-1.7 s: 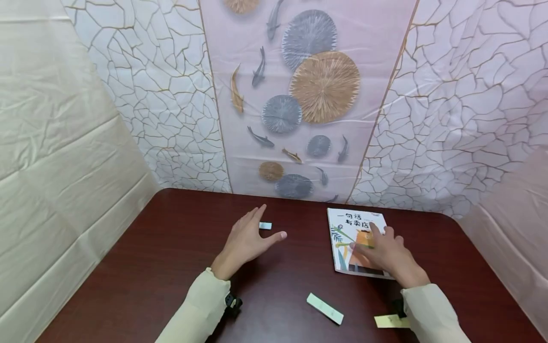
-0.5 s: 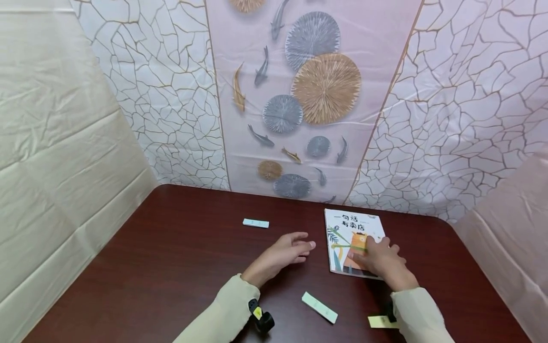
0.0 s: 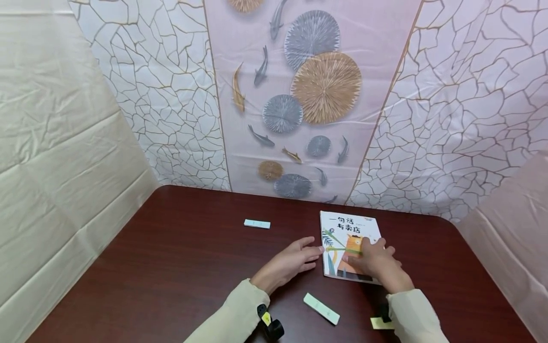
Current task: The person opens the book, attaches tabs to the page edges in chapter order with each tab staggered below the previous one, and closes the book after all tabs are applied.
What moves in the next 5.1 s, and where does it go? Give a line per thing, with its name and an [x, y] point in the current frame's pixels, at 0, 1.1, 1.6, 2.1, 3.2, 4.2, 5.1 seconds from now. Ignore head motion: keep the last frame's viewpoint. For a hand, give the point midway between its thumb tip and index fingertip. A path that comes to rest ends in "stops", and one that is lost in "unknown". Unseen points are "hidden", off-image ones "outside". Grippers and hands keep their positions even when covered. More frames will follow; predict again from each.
children's picture book: [354, 246] [343, 247] [334, 248] [329, 249] [312, 253] [303, 258] [303, 258]
left hand: [323, 242] [315, 245] [310, 247] [308, 251] [288, 257] [275, 238] [271, 227]
right hand: [360, 248] [349, 250] [342, 249] [341, 250] [339, 254] [325, 252] [325, 253]

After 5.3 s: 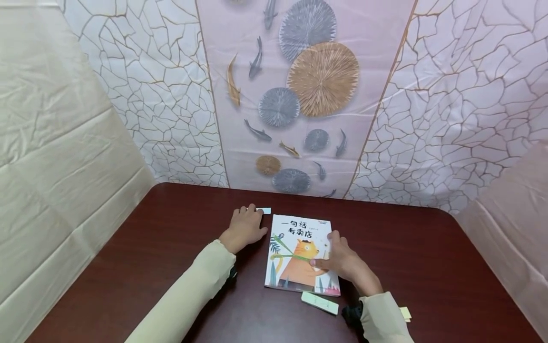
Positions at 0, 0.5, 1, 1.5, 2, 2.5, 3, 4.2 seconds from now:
children's picture book: [301, 253] [301, 253] [301, 253] [301, 253] [301, 253] [301, 253] [302, 253] [269, 257]
blue sticky tab pad: [261, 211] [272, 209] [284, 209] [299, 211] [316, 212] stops
left hand: [270, 220] [275, 215] [289, 213] [304, 220] [319, 220] [317, 218] [300, 248] [269, 253]
right hand: [324, 248] [324, 248] [324, 248] [323, 248] [325, 247] [325, 248] [325, 246] [329, 231]

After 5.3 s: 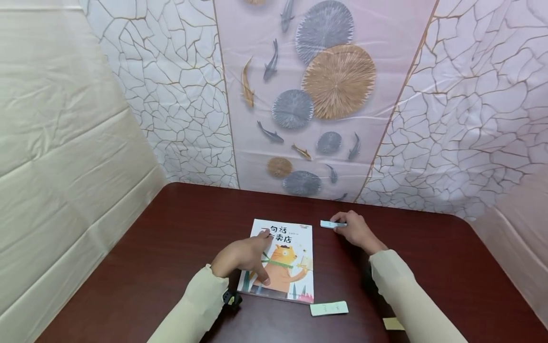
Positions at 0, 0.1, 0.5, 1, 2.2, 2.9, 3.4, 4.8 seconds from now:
green sticky tab pad: [329, 308] [329, 308] [329, 308] [329, 308] [336, 300] [337, 257] [338, 252] [340, 251]
right hand: [337, 225] [339, 228] [343, 231] [338, 251] [339, 301] [342, 259] [343, 252] [397, 319]

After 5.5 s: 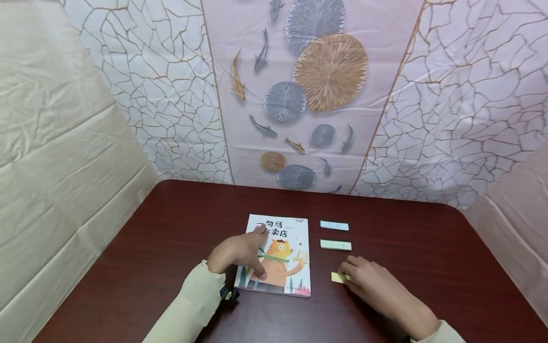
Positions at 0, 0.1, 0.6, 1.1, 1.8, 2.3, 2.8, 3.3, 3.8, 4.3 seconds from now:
yellow sticky tab pad: [344, 278] [340, 273] [334, 267] stops
right hand: [347, 278] [342, 274] [335, 268] [324, 245] [306, 228] [304, 230] [305, 214] [312, 233] [288, 217] [297, 225]

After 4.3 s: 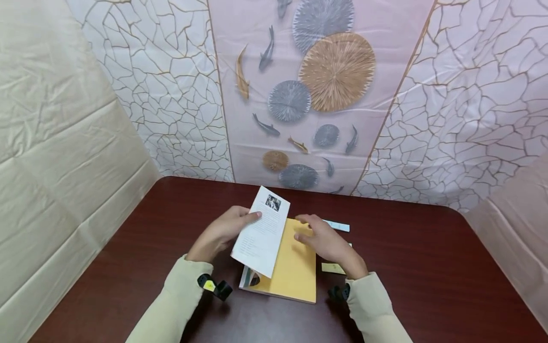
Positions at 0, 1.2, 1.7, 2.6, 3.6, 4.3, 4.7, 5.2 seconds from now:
children's picture book: [278, 258] [260, 251] stops
left hand: [269, 219] [206, 238] [238, 227] [266, 237] [275, 245] [280, 225] [266, 229] [228, 224]
right hand: [299, 225] [308, 239] [309, 238] [312, 229] [315, 211] [284, 228] [293, 228] [306, 235]

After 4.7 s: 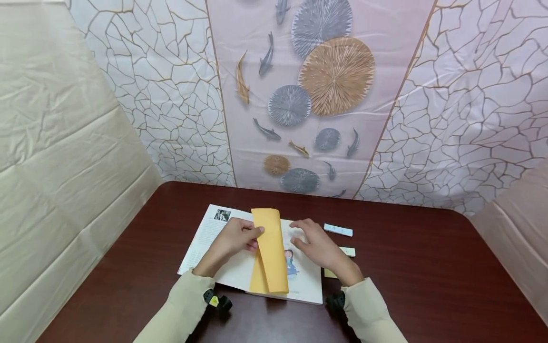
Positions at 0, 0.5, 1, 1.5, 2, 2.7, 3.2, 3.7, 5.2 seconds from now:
left hand: [268, 233] [229, 228] [216, 228] [221, 227] [243, 246] [269, 237] [269, 240] [269, 241] [281, 228]
right hand: [295, 232] [307, 239] [310, 239] [310, 239] [310, 240] [309, 240] [314, 234] [312, 236] [286, 233]

